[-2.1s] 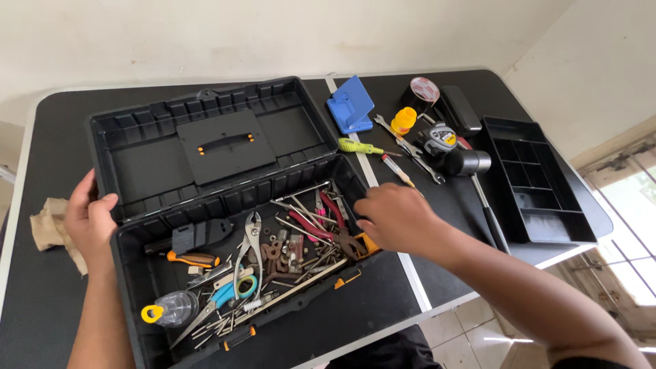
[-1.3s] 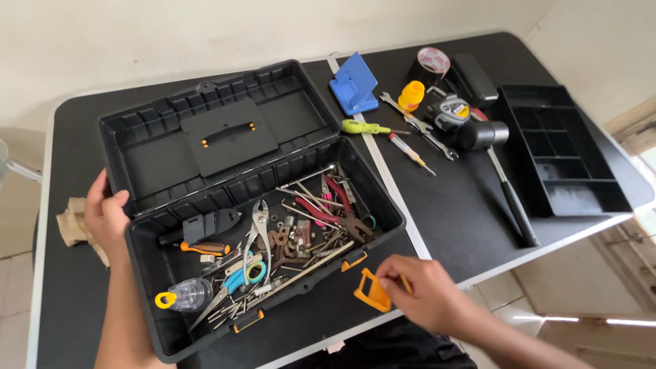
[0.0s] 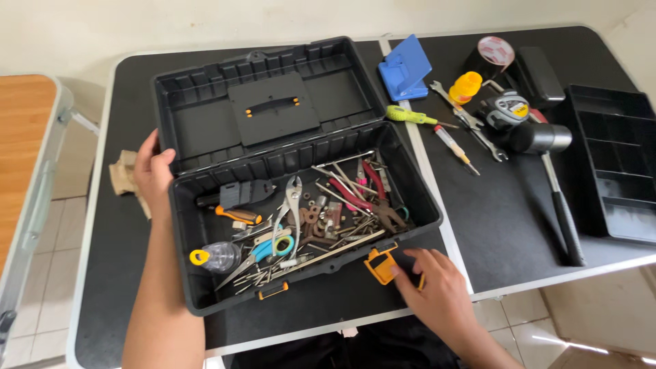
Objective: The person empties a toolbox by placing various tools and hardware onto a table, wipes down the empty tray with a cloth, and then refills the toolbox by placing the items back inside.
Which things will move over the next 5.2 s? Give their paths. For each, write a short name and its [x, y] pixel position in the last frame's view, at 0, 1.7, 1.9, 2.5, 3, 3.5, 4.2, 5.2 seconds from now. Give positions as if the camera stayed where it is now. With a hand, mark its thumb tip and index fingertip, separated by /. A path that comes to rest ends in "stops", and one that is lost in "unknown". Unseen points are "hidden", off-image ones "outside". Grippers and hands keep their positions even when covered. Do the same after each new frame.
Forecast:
orange plastic latch: [381, 265] hidden [592, 209] stops
orange plastic latch: [421, 282] hidden [601, 224] stops
clear bottle with yellow cap: [217, 257] [217, 257] [217, 257] [463, 127] [547, 161] [545, 166] stops
red-handled rusty pliers: [375, 203] [375, 203] [375, 203] [375, 203] [375, 203] [375, 203] [353, 197] [356, 189]
left hand: [166, 156]/[159, 134] [196, 154]/[184, 131] [198, 154]/[185, 132] [196, 153]/[186, 129] [196, 153]/[184, 128] [195, 152]/[184, 127] [192, 154]/[179, 128] [191, 155]/[176, 129]

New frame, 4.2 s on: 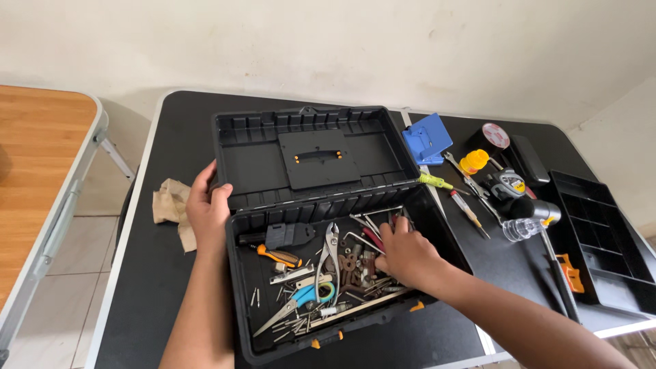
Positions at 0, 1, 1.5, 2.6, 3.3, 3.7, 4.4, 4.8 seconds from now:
red-handled rusty pliers: [377, 242] [383, 235] [378, 237] [467, 176] [467, 179] [461, 190] [457, 179] [481, 195]
right hand: [379, 263]/[393, 232] [389, 255]/[398, 245] [386, 256]/[389, 243] [466, 191]/[467, 185] [459, 192]/[471, 189] [455, 189]/[470, 183] [459, 184]/[469, 176] [368, 225]/[365, 216]

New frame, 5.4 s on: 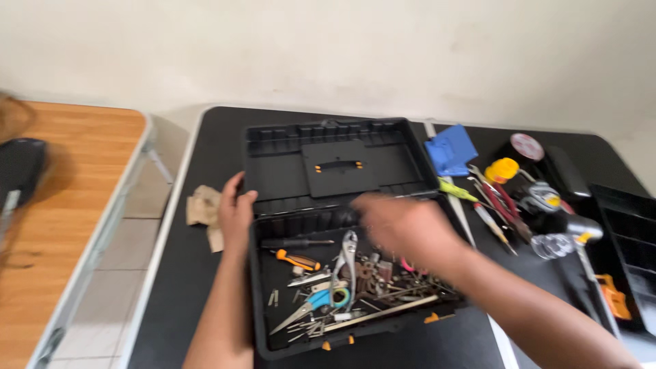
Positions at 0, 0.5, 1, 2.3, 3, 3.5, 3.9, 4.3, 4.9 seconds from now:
black plastic sheath: [437, 210] [521, 189] [504, 199] [504, 199] hidden hidden hidden hidden hidden
orange and black screwdrivers: [297, 260] [297, 260] [297, 260] [292, 255] [522, 186] [511, 189] [509, 196] stops
right hand: [374, 224]/[370, 209] [522, 213]/[526, 209] [357, 240]/[356, 223] [311, 261]/[309, 247] [514, 197]/[532, 192] [508, 202]/[521, 198] [507, 202]/[519, 196] [486, 175]/[492, 175] [314, 309]/[283, 273]

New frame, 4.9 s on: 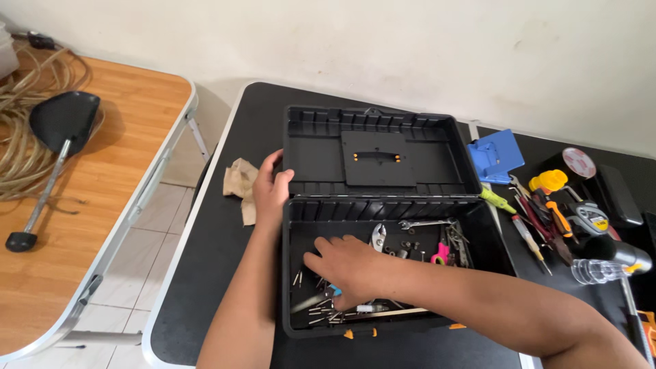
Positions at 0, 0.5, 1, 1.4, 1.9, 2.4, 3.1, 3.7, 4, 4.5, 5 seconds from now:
blue-handled scissors: [330, 293] [317, 291] [357, 278] [351, 246] [512, 223] [550, 268] [544, 295] [542, 295] stops
right hand: [343, 303]/[315, 263] [341, 293]/[321, 270] [346, 258]/[339, 245] [347, 229]/[348, 216] [516, 193]/[526, 179] [546, 241]/[553, 239] [525, 259]/[537, 258] [524, 256]/[533, 246] [520, 257]/[530, 246] stops

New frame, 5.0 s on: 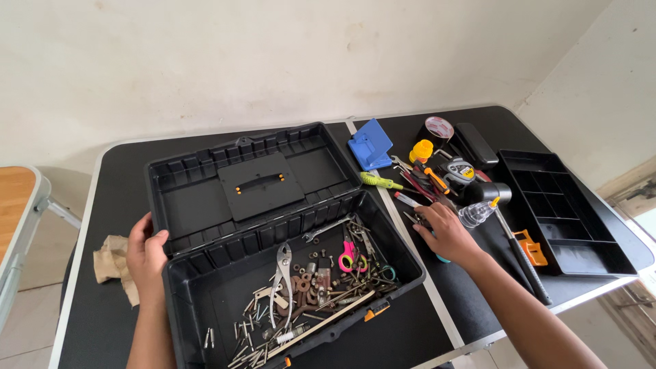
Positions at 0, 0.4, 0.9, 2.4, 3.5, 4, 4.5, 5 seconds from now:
blue-handled scissors: [440, 252] [440, 251] [439, 251] [438, 239] stops
silver slip-joint pliers: [282, 272] [282, 272] [282, 272] [278, 296] [408, 158] [398, 157] [400, 158] [398, 168]
right hand: [415, 227]/[417, 210] [415, 228]/[416, 210] [415, 229]/[415, 209] [287, 281]/[281, 280] [414, 171]/[425, 166] [397, 169]/[410, 165] [396, 170]/[412, 163] [320, 270]/[303, 248]

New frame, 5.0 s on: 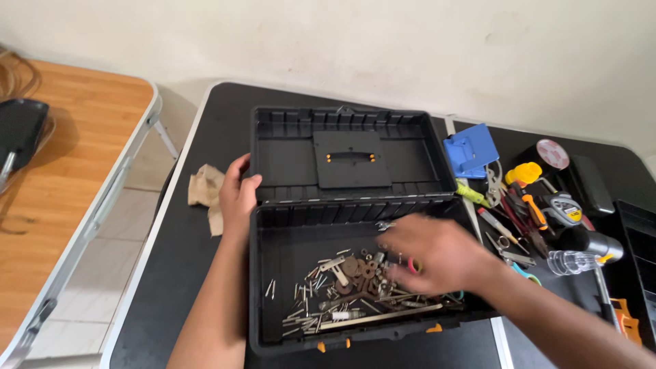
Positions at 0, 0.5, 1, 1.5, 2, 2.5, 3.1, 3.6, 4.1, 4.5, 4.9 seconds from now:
long flat metal file: [381, 316] [381, 316] [375, 312] [378, 306] [376, 304] [401, 241] [552, 287] [553, 293] [537, 291] [535, 292] [550, 293]
pink-handled scissors: [413, 264] [413, 264] [413, 264] [413, 264] [413, 264] [413, 264] [413, 264] [413, 264] [423, 249] [423, 254] [438, 253]
left hand: [255, 179]/[250, 157] [254, 179]/[249, 156] [254, 178]/[250, 156] [255, 180]/[251, 157] [256, 179]/[252, 156] [248, 180]/[243, 160] [207, 190]/[194, 174] [314, 199]/[306, 180] [417, 270]/[423, 250] [423, 267]/[429, 246] [437, 279]/[444, 252]
right hand: [402, 265]/[392, 238] [351, 320]/[308, 259] [336, 319]/[301, 269] [346, 318]/[306, 271] [373, 321]/[370, 293] [421, 270]/[430, 262] [572, 312]/[573, 294] [564, 316]/[568, 297] [545, 311]/[550, 293] [545, 313]/[548, 296] [562, 314]/[567, 295]

